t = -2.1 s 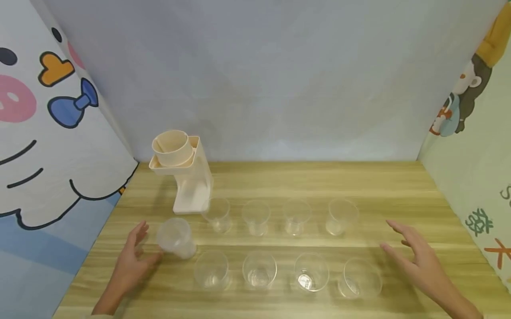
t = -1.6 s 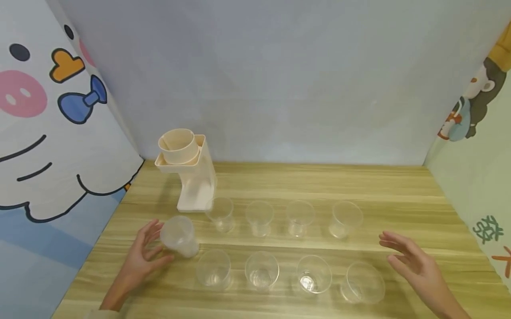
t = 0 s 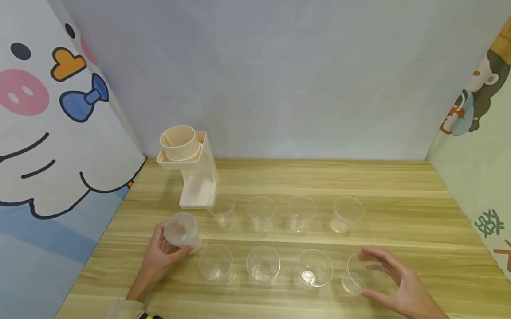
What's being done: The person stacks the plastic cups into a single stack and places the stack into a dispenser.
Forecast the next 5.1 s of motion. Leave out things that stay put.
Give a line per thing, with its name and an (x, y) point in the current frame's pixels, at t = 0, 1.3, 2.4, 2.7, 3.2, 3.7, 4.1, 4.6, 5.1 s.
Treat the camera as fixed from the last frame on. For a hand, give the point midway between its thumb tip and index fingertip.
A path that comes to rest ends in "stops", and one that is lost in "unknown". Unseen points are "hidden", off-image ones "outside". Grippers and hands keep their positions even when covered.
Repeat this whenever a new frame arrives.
clear plastic cup: (363, 275) (367, 264) (343, 243) (338, 236) (328, 230) (317, 227) (306, 223) (291, 220) (281, 219)
right hand: (353, 264) (360, 251) (333, 233) (328, 227) (315, 222) (306, 219) (295, 216) (280, 214) (270, 212)

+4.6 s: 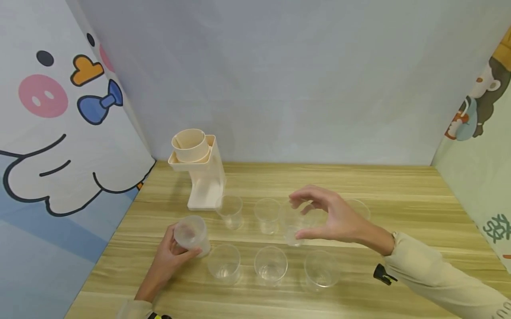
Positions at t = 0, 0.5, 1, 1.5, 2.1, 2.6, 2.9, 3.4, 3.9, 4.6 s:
clear plastic cup: (299, 220) (288, 218) (276, 218) (262, 216) (245, 213) (228, 210) (220, 208) (205, 206) (189, 209) (189, 225)
right hand: (287, 214) (278, 212) (268, 212) (254, 210) (237, 206) (221, 202) (212, 200) (199, 197) (187, 201) (185, 216)

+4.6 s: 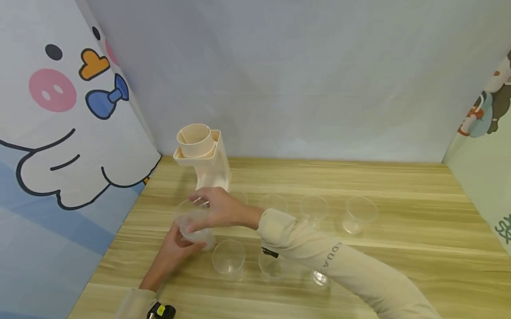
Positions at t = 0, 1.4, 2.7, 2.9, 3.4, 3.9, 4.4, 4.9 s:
right hand: (190, 211) (200, 214) (231, 216) (237, 218) (252, 225) (268, 232) (282, 237) (295, 243)

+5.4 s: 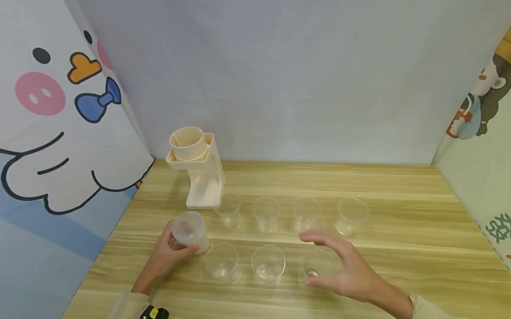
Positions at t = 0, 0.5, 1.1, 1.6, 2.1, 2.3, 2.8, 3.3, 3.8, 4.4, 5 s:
clear plastic cup: (319, 268) (319, 268) (319, 268) (318, 270) (318, 269) (317, 268) (315, 264) (309, 259) (299, 247) (280, 236) (265, 227)
right hand: (297, 253) (308, 260) (310, 259) (307, 261) (308, 260) (308, 259) (306, 255) (301, 248) (291, 232) (275, 223) (263, 218)

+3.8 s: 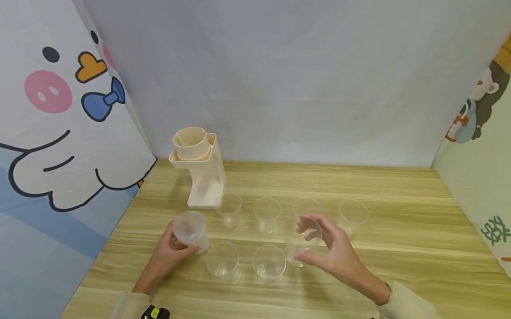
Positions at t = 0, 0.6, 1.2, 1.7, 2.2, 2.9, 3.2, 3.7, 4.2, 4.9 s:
clear plastic cup: (302, 241) (284, 230) (269, 222) (258, 219) (239, 213) (218, 208) (212, 204) (199, 202) (190, 205) (186, 217)
right hand: (292, 231) (276, 222) (264, 217) (254, 212) (237, 205) (218, 203) (212, 200) (202, 198) (192, 198) (185, 208)

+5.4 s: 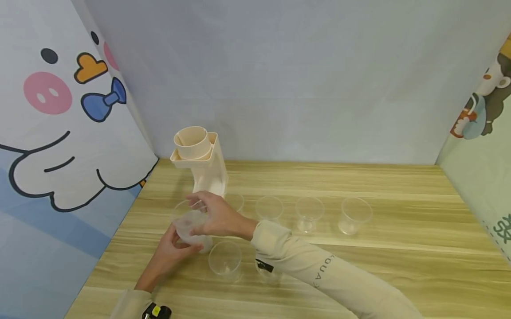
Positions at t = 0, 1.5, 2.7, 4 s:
right hand: (189, 212) (201, 212) (229, 216) (272, 218)

